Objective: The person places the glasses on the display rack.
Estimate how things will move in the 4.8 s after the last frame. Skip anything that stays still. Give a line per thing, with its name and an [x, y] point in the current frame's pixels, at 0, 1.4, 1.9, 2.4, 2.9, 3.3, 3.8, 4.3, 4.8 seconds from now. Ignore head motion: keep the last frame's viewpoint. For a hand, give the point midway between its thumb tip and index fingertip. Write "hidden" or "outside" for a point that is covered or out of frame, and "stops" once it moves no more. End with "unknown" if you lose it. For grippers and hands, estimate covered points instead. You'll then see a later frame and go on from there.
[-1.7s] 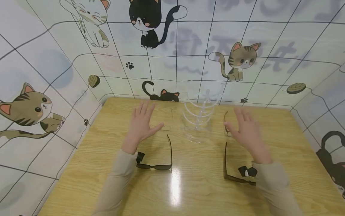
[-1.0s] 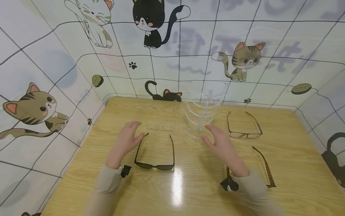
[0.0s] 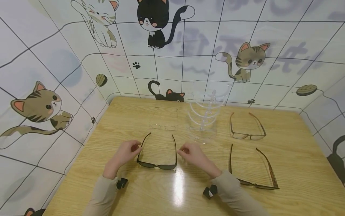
black sunglasses: [156, 166] [164, 167] [177, 165] [189, 162] [199, 158] [204, 153] [207, 143] [207, 134] [206, 128]
left hand: [144, 147] [150, 148] [162, 146] [173, 145] [184, 142] [189, 136] [190, 130] [191, 123] [190, 119]
right hand: [180, 152] [187, 159] [199, 157] [211, 154] [221, 150] [225, 144] [227, 134] [226, 126] [225, 121]

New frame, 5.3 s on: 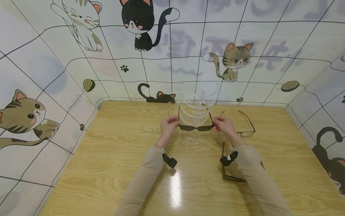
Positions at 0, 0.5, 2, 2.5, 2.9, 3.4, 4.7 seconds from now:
left hand: [181, 119] [181, 120] [167, 123] [157, 126] [149, 128] [140, 129] [143, 124]
right hand: [215, 119] [214, 120] [211, 125] [200, 129] [189, 131] [180, 133] [171, 129]

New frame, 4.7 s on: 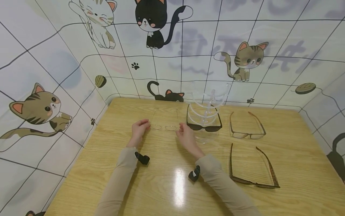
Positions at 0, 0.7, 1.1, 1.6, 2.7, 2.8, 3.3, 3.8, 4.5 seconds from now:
thin gold rimless glasses: [163, 127] [160, 129] [159, 130] [158, 134] [173, 142] [175, 142] [187, 143] [196, 142] [203, 141]
left hand: [151, 122] [147, 125] [146, 127] [145, 128] [158, 133] [160, 133] [171, 133] [180, 133] [187, 133]
right hand: [180, 127] [176, 126] [175, 127] [176, 130] [193, 138] [195, 138] [207, 138] [216, 138] [225, 137]

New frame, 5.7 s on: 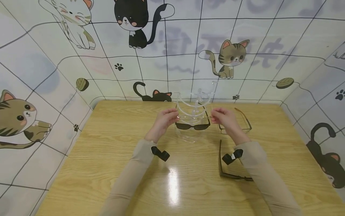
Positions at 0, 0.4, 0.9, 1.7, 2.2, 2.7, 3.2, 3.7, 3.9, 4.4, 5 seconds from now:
left hand: [180, 112] [179, 112] [178, 112] [177, 118] [182, 125] [190, 131] [205, 142] [218, 159] [221, 162] [224, 164] [225, 160]
right hand: [214, 112] [212, 112] [211, 112] [216, 117] [223, 123] [234, 131] [248, 142] [264, 156] [269, 161] [268, 170] [266, 170]

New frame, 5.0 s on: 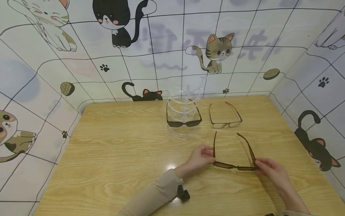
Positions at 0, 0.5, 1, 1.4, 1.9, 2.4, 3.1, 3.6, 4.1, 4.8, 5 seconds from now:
brown tortoiseshell sunglasses: [236, 167] [234, 160] [235, 156] [234, 152] [224, 145] [212, 140] [200, 132] [197, 123] [192, 114] [187, 104] [187, 104]
left hand: [217, 155] [214, 148] [213, 143] [210, 140] [200, 135] [189, 132] [178, 126] [173, 117] [170, 108] [167, 98] [166, 98]
right hand: [256, 161] [258, 155] [260, 150] [259, 144] [249, 134] [236, 128] [222, 120] [217, 111] [212, 104] [208, 96] [207, 96]

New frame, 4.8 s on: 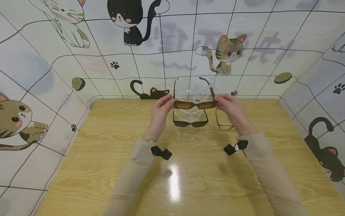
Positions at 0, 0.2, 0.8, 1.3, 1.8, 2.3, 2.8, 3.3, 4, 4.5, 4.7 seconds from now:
left hand: [175, 97] [174, 97] [175, 99] [175, 100] [176, 108] [186, 117] [198, 123] [208, 126] [221, 130] [221, 126] [221, 126]
right hand: [217, 97] [216, 97] [215, 99] [216, 100] [222, 103] [230, 109] [236, 115] [243, 120] [253, 124] [256, 123] [256, 121]

